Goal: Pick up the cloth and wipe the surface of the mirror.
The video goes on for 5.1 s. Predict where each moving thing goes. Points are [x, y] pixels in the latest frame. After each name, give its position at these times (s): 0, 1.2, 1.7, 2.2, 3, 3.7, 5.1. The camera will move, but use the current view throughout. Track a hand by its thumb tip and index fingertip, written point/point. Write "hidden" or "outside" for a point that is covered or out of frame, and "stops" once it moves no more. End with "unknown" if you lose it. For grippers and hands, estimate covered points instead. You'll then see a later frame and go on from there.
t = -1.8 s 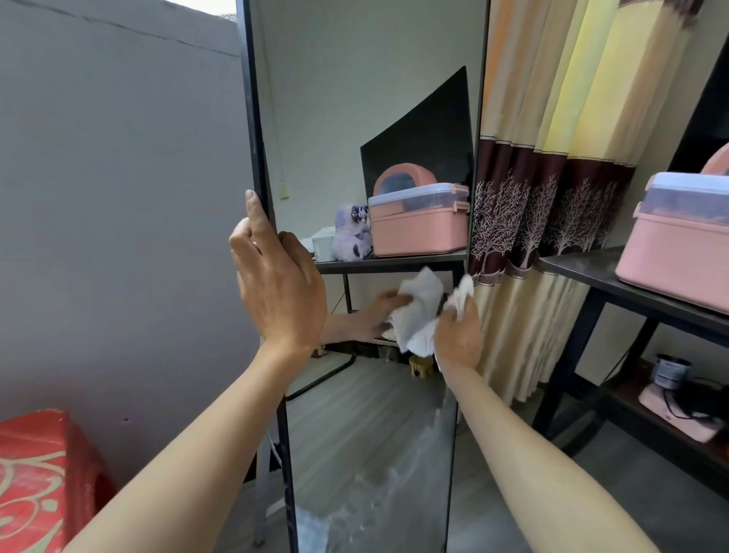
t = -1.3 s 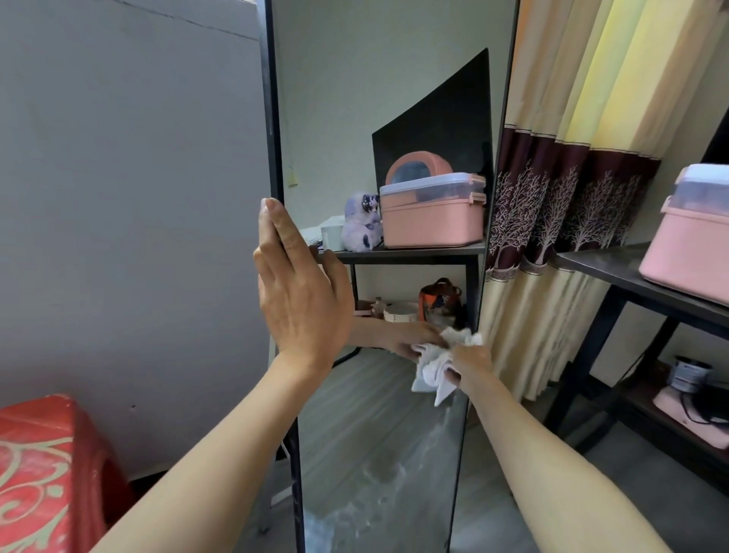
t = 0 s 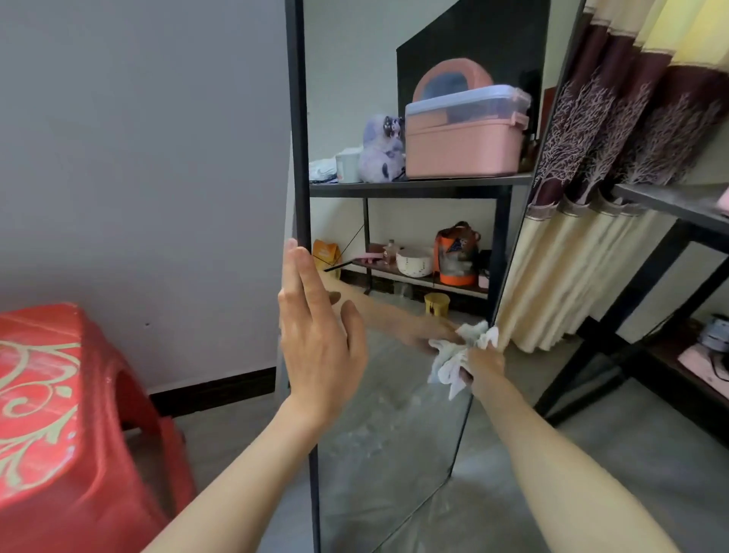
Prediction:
white cloth: [469, 357] [467, 384] [486, 328] [434, 448] [410, 388] [331, 447] [400, 516]
left hand: [339, 299]/[296, 247] [341, 368]/[304, 328] [346, 370]/[313, 326] [339, 380]/[305, 331] [308, 394]/[314, 362] [294, 386]/[317, 383] [318, 436]/[297, 401]
right hand: [470, 348]/[471, 340] [467, 379]/[470, 370] [493, 338]/[496, 323] [446, 439]/[434, 430] [417, 391]/[409, 378] [342, 460]/[324, 438] [416, 518]/[402, 500]

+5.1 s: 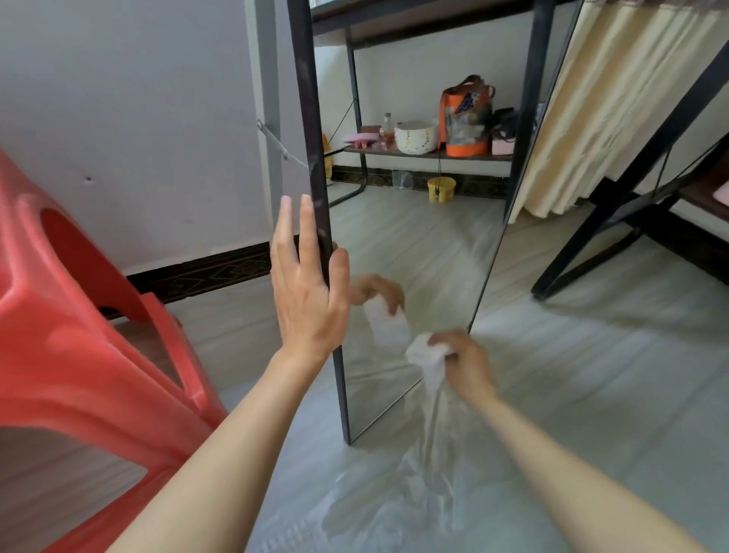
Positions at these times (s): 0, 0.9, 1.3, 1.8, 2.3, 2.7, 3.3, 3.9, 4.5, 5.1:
white cloth: [428, 357] [494, 211] [487, 281] [469, 327] [515, 191] [523, 216] [514, 216] [504, 255] [444, 377] [334, 460]
left hand: [332, 243]/[297, 196] [358, 219]/[304, 160] [440, 305]/[452, 243] [450, 325]/[451, 297] [459, 320]/[460, 293] [471, 312]/[469, 290] [453, 334]/[450, 306] [440, 351]/[438, 325] [417, 406]/[427, 376] [337, 453]/[339, 434]
right hand: [447, 356]/[429, 342] [492, 226]/[484, 215] [504, 277]/[491, 265] [488, 319]/[475, 308] [509, 206]/[517, 182] [530, 224]/[527, 212] [517, 230]/[518, 211] [508, 268]/[504, 251] [443, 366]/[443, 363] [341, 429]/[325, 439]

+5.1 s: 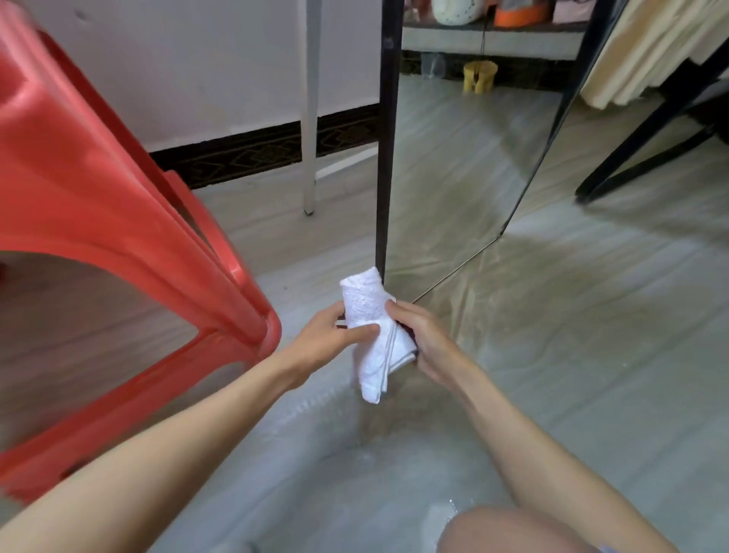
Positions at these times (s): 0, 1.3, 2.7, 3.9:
white cloth: [375, 331] [321, 327] [407, 231] [429, 248]
left hand: [378, 324]/[379, 309] [330, 281]/[340, 297] [367, 201]/[396, 199] [379, 280]/[371, 222]
right hand: [381, 304]/[366, 313] [317, 333]/[317, 303] [411, 218]/[416, 211] [429, 271]/[427, 248]

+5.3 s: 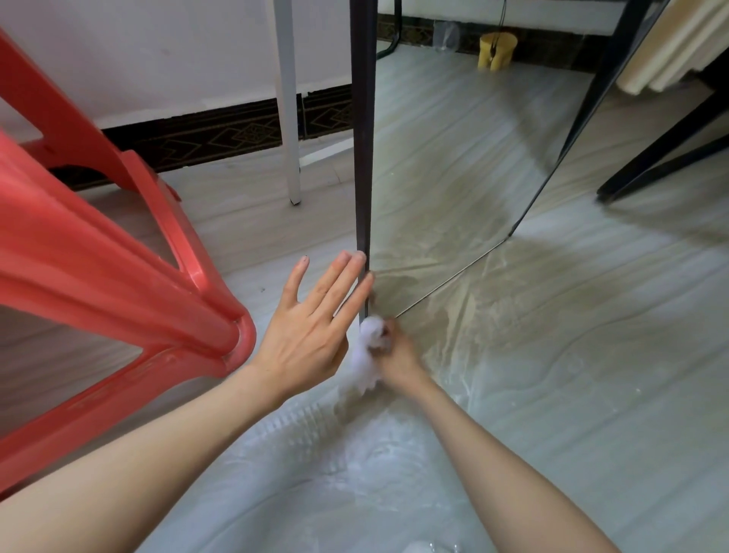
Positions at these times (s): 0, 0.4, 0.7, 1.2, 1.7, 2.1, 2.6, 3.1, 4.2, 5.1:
white cloth: [367, 348] [473, 275] [457, 249] [423, 303] [453, 293] [493, 248] [496, 254] [481, 273] [500, 272] [428, 340]
left hand: [330, 317]/[364, 264] [364, 309]/[395, 280] [386, 340]/[415, 308] [398, 336]/[412, 306] [437, 313]/[452, 278] [443, 307]/[458, 270] [454, 301]/[466, 264] [450, 307]/[462, 268] [419, 323]/[431, 292] [366, 331]/[380, 301]
right hand: [374, 342]/[372, 333] [485, 275]/[495, 265] [460, 273]/[454, 254] [437, 312]/[424, 303] [470, 292]/[455, 289] [505, 255]/[493, 247] [514, 254]/[505, 248] [493, 269]/[485, 263] [510, 279]/[503, 266] [441, 332]/[433, 314]

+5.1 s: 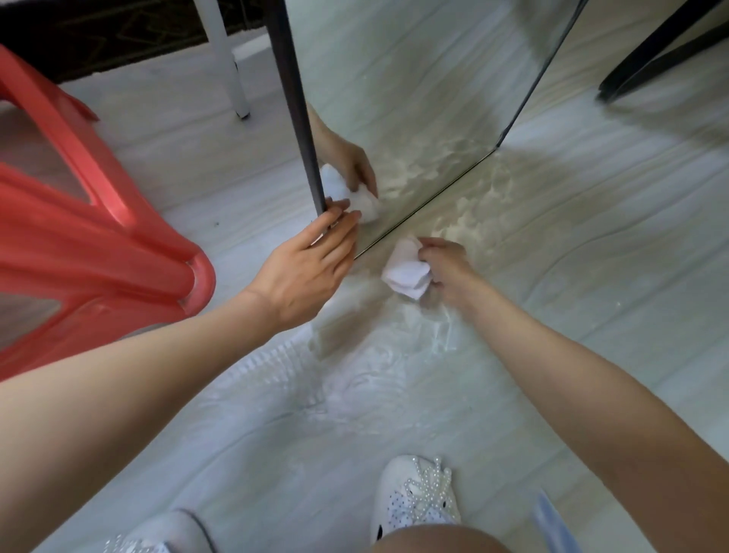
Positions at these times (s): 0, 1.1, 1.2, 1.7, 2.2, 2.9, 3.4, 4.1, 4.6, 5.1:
white cloth: [407, 269] [317, 330] [300, 322] [269, 331] [281, 333] [356, 289] [344, 303] [378, 256] [357, 265] [345, 227]
left hand: [332, 264]/[347, 229] [274, 310]/[273, 273] [293, 330]/[284, 290] [211, 275]/[212, 276] [283, 324]/[301, 307] [327, 305]/[304, 269] [318, 232]/[320, 207] [323, 209]/[330, 209] [320, 196]/[334, 217] [294, 147]/[325, 186]
right hand: [420, 260]/[411, 241] [335, 320]/[329, 296] [319, 311]/[318, 292] [310, 341]/[293, 325] [288, 319]/[276, 309] [372, 275]/[378, 271] [357, 289]/[367, 281] [394, 248]/[403, 240] [370, 249]/[368, 237] [363, 201]/[366, 175]

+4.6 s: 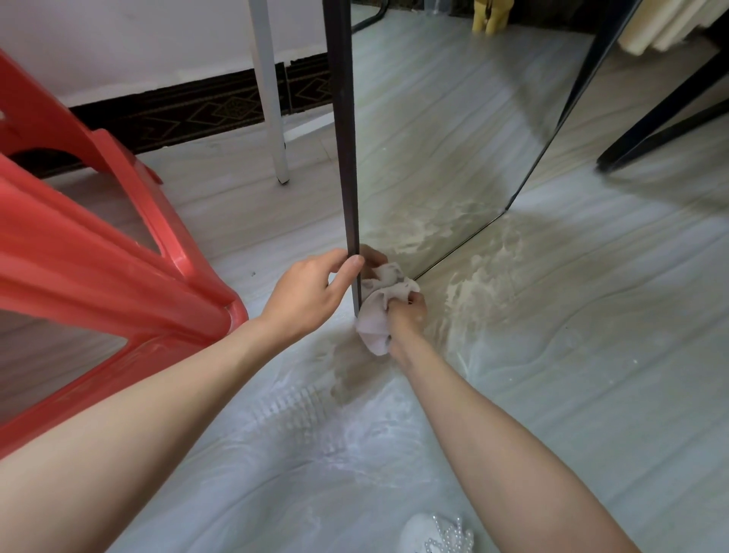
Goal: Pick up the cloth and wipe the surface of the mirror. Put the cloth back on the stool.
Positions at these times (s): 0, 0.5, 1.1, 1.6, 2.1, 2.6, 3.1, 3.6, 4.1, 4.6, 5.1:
white cloth: [380, 314] [379, 281] [391, 322] [337, 355] [340, 380] [355, 310] hidden hidden hidden hidden hidden
left hand: [355, 254]/[366, 272] [339, 216]/[359, 246] [332, 201]/[369, 218] [346, 220]/[345, 253] [351, 234]/[345, 268] [264, 204]/[263, 189] unknown
right hand: [392, 300]/[389, 289] [391, 259]/[394, 237] [408, 301]/[418, 289] [357, 327]/[344, 327] [343, 348]/[337, 351] [380, 298]/[371, 262] unknown

